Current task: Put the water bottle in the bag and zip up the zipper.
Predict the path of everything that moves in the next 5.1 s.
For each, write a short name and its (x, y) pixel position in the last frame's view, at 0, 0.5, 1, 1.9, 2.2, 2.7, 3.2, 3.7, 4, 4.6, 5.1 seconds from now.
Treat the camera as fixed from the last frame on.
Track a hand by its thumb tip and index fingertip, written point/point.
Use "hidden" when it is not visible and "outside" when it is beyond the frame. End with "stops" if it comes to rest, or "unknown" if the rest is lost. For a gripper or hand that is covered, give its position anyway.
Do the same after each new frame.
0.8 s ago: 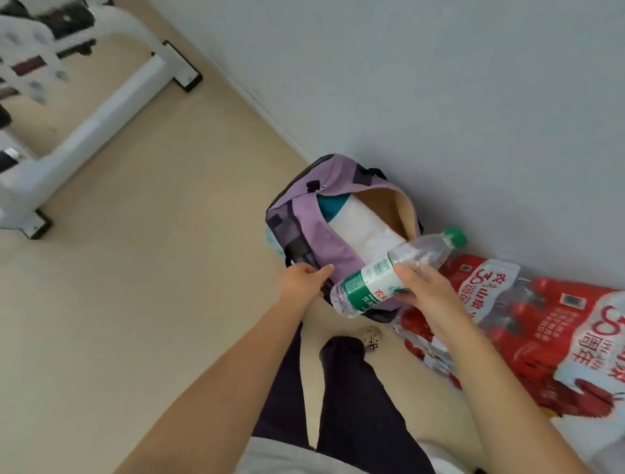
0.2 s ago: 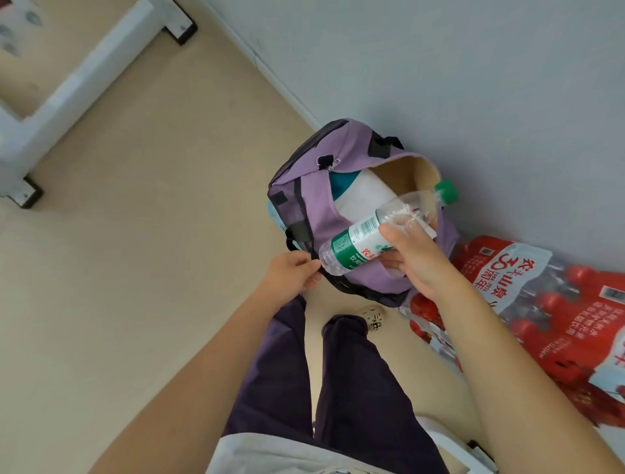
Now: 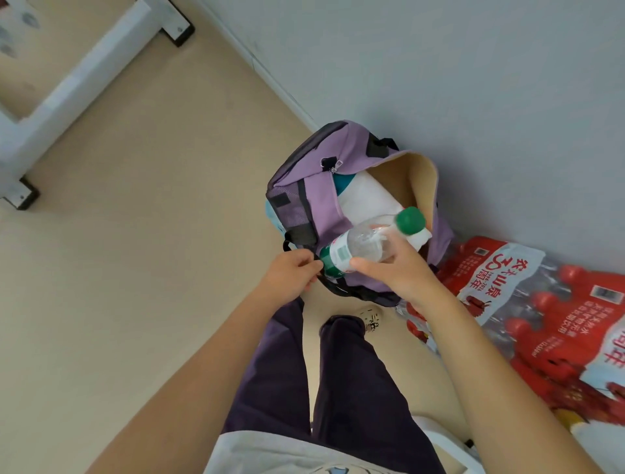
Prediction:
clear water bottle with green cap: (367, 244) (369, 218) (366, 238) (353, 259) (346, 262) (344, 249) (335, 257) (341, 258) stops
left hand: (317, 263)/(311, 275) (326, 259)/(325, 272) (324, 263)/(323, 274) (318, 259)/(317, 271) (318, 259)/(318, 272) (319, 252)/(318, 264) (317, 252)/(316, 265) (312, 172)/(309, 181) (328, 159)/(326, 164) (308, 150)/(307, 150) (296, 148)/(294, 150)
right hand: (350, 263)/(358, 240) (358, 228)/(388, 222) (355, 250)/(354, 232) (354, 265)/(369, 230) (362, 266)/(377, 261) (359, 204)/(366, 222) (333, 229)/(340, 237) (349, 198)/(352, 199) (337, 167)/(339, 159) (308, 157)/(315, 151) (335, 188)/(342, 196)

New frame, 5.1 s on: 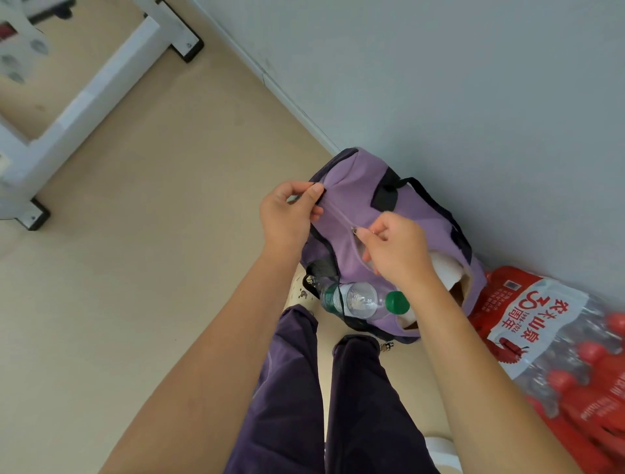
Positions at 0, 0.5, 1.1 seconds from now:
purple duffel bag: (387, 246) (398, 247) (408, 257)
left hand: (318, 188)/(316, 192) (424, 274)/(410, 254) (412, 260)/(369, 256)
right hand: (359, 229)/(368, 239) (411, 276)/(421, 289) (427, 273)/(433, 285)

